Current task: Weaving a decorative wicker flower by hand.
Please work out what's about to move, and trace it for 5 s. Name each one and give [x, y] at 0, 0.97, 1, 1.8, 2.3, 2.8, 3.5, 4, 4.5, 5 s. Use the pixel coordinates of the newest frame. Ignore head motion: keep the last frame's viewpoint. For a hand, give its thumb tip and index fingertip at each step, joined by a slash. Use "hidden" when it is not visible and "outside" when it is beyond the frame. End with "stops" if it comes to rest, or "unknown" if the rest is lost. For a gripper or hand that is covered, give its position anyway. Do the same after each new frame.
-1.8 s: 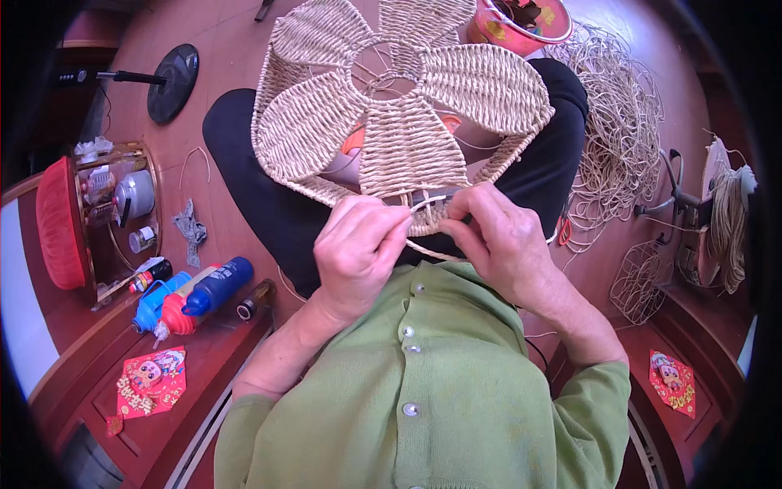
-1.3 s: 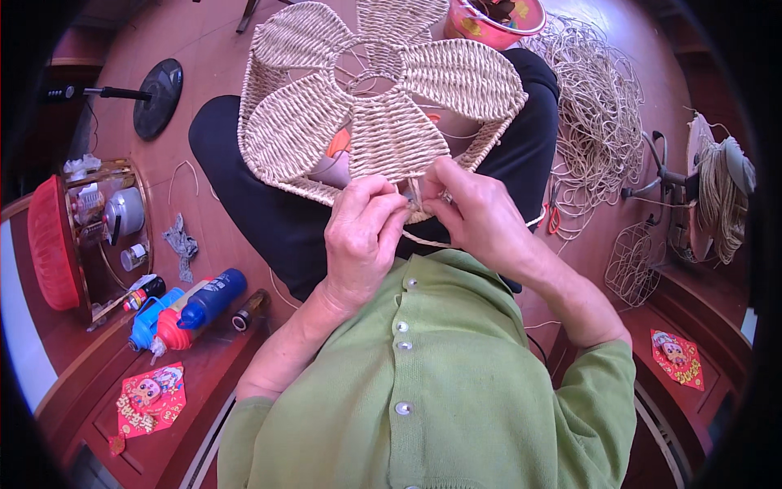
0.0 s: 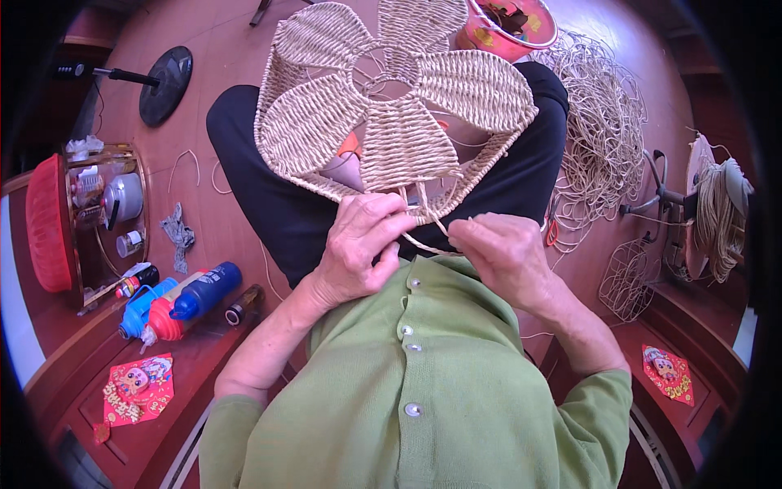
long beige weaving cord: [424, 248] [418, 242] [419, 245] [413, 236] [409, 270] [417, 265] [420, 246] [427, 240] [424, 245] [422, 253]
left hand: [393, 234]/[409, 219] [385, 203]/[388, 195] [385, 201]/[389, 193] [389, 203]/[388, 199] [381, 245]/[379, 229] [396, 246]/[396, 236] [407, 216]/[412, 205] [406, 205]/[412, 196] [405, 216]/[408, 198] [397, 227]/[412, 203]
right hand: [457, 243]/[459, 237] [440, 223]/[430, 208] [441, 223]/[431, 208] [413, 206]/[414, 197] [419, 236]/[417, 193] [429, 235]/[425, 202] [426, 231]/[433, 193] [440, 212]/[431, 200] [434, 202]/[436, 201] [434, 237]/[427, 205]

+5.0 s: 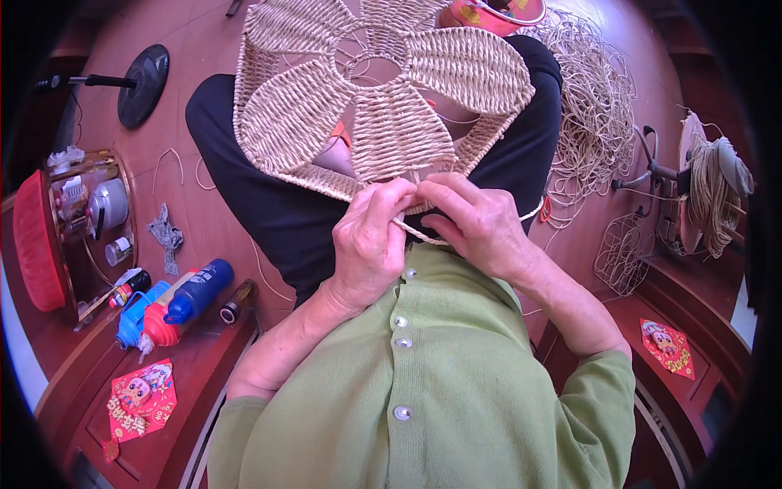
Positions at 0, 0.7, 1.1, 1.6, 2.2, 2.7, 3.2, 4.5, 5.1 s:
woven wicker flower basket: [378, 89] [377, 87] [382, 84] [382, 89] [368, 92] [408, 130] [415, 127] [411, 127] [419, 125]
long beige weaving cord: [422, 236] [414, 277] [441, 279] [433, 283] [460, 223] [314, 253] [315, 253] [325, 224] [325, 254]
left hand: [393, 211]/[409, 185] [390, 275]/[397, 261] [399, 284]/[404, 268] [406, 282]/[410, 267] [392, 236]/[390, 204] [353, 278]/[358, 251] [356, 277]/[353, 242] [341, 275]/[341, 239] [356, 284]/[364, 259]
right hand: [432, 219]/[424, 186] [421, 220]/[408, 195] [474, 215]/[478, 199] [428, 221]/[427, 200] [556, 63]/[548, 52] [391, 244]/[353, 235] [395, 262]/[377, 252] [384, 263]/[367, 254] [393, 124]/[367, 117]

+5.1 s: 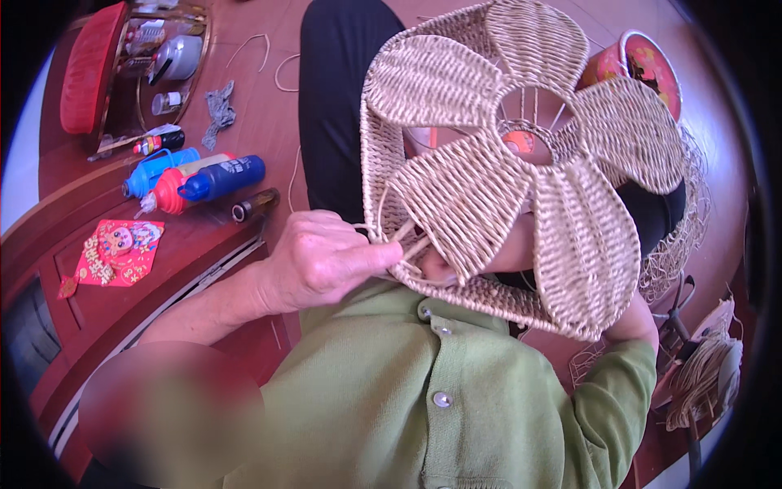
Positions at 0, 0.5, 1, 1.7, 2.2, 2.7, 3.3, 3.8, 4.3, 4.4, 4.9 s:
woven wicker flower basket: [513, 165] [496, 95] [506, 111] [511, 102] [492, 117] [520, 134] [520, 134] [520, 134] [520, 134] [509, 116] [499, 104]
long beige weaving cord: [363, 227] [491, 266] [451, 304] [539, 229] [574, 245] [591, 236] [615, 222] [492, 284] [431, 301] [441, 247] [451, 261]
left hand: [375, 269]/[396, 253] [444, 230]/[459, 213] [425, 288]/[436, 269] [426, 187]/[434, 160] [434, 210]/[439, 205] [530, 224]/[562, 81] [164, 66]/[167, 66] [499, 229]/[512, 174] [454, 155]/[473, 168] [435, 157]/[433, 160] [456, 176]/[448, 165]
right hand: [492, 151]/[470, 123] [643, 160]/[650, 134] [459, 235]/[469, 213] [467, 195]/[470, 187] [566, 148]/[562, 137] unknown

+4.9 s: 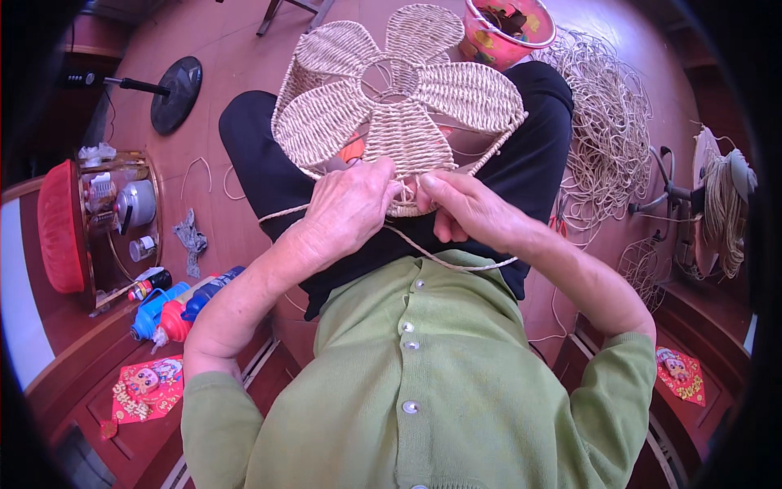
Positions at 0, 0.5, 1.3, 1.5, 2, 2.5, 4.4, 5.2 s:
long beige weaving cord: [428, 254] [428, 248] [421, 247] [426, 248] [342, 219] [441, 235] [525, 238] [473, 211]
left hand: [395, 185]/[385, 181] [423, 212]/[424, 200] [430, 193]/[428, 185] [429, 187]/[431, 182] [443, 190]/[448, 167] [335, 176]/[346, 165] [367, 199]/[371, 187] [380, 215]/[386, 195]
right hand: [419, 178]/[422, 215] [431, 230]/[433, 204] [462, 205]/[464, 185] [460, 184]/[448, 185] [457, 184]/[463, 186] [695, 236]/[691, 232] [661, 227]/[663, 212] [483, 225]/[505, 232]

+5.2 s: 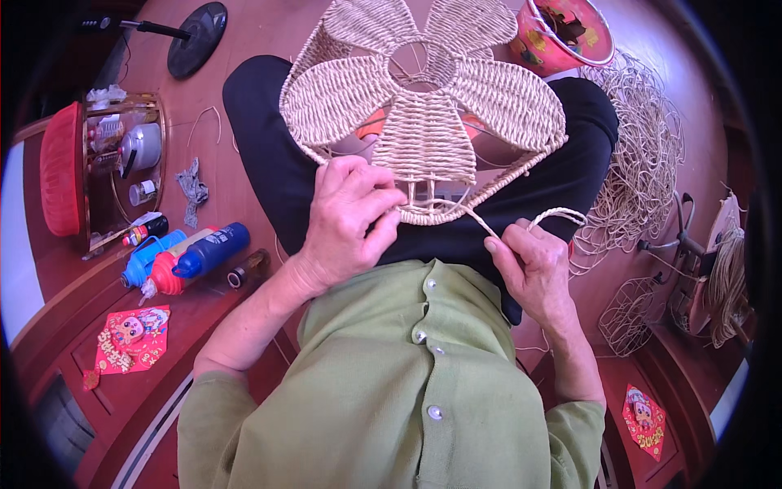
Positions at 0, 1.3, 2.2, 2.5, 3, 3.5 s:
long beige weaving cord: [484, 225] [530, 207] [554, 197] [554, 239] stops
left hand: [385, 212]/[395, 193] [413, 218]/[418, 198] [424, 219]/[454, 169] [400, 227]/[413, 195] [387, 186]/[393, 127] [386, 184]/[402, 115]
right hand: [491, 243]/[513, 256] [556, 250]/[552, 221] [456, 228]/[462, 223] [445, 227]/[445, 202] [448, 209]/[463, 210] [437, 217]/[449, 213]

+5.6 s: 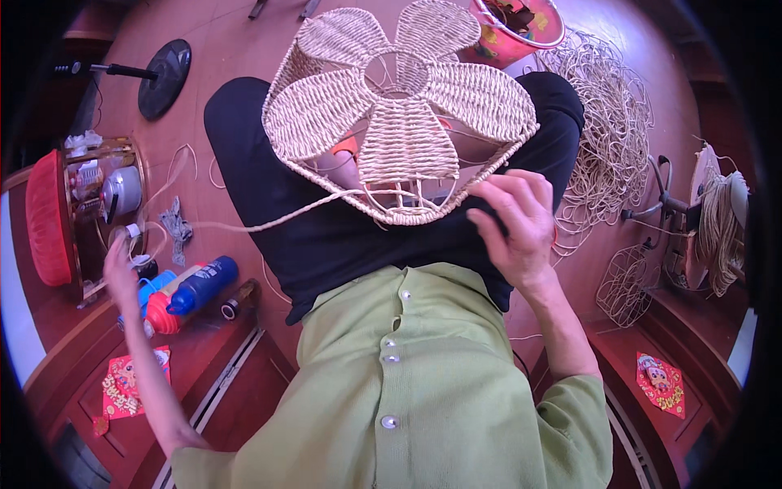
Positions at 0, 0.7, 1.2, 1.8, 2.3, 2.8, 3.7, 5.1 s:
woven wicker flower basket: [398, 104] [392, 105] [388, 97] [389, 104] [377, 103] [377, 103] [377, 103] [389, 101]
long beige weaving cord: [250, 229] [315, 260] [335, 223] [373, 244] [205, 227] [398, 251] [339, 268] [388, 278]
left hand: [120, 258]/[122, 240] [292, 280]/[291, 276] [374, 344]/[355, 322] [359, 200]/[359, 143] [97, 246]/[77, 204] [220, 255]/[213, 234] [219, 312]/[210, 247] [368, 202]/[373, 192]
right hand: [465, 215]/[470, 191] [416, 237]/[411, 203] [358, 354]/[296, 275] [414, 203]/[431, 201] [294, 241]/[285, 213] [722, 199]/[718, 204] [402, 292]/[405, 304] [415, 227]/[424, 256]

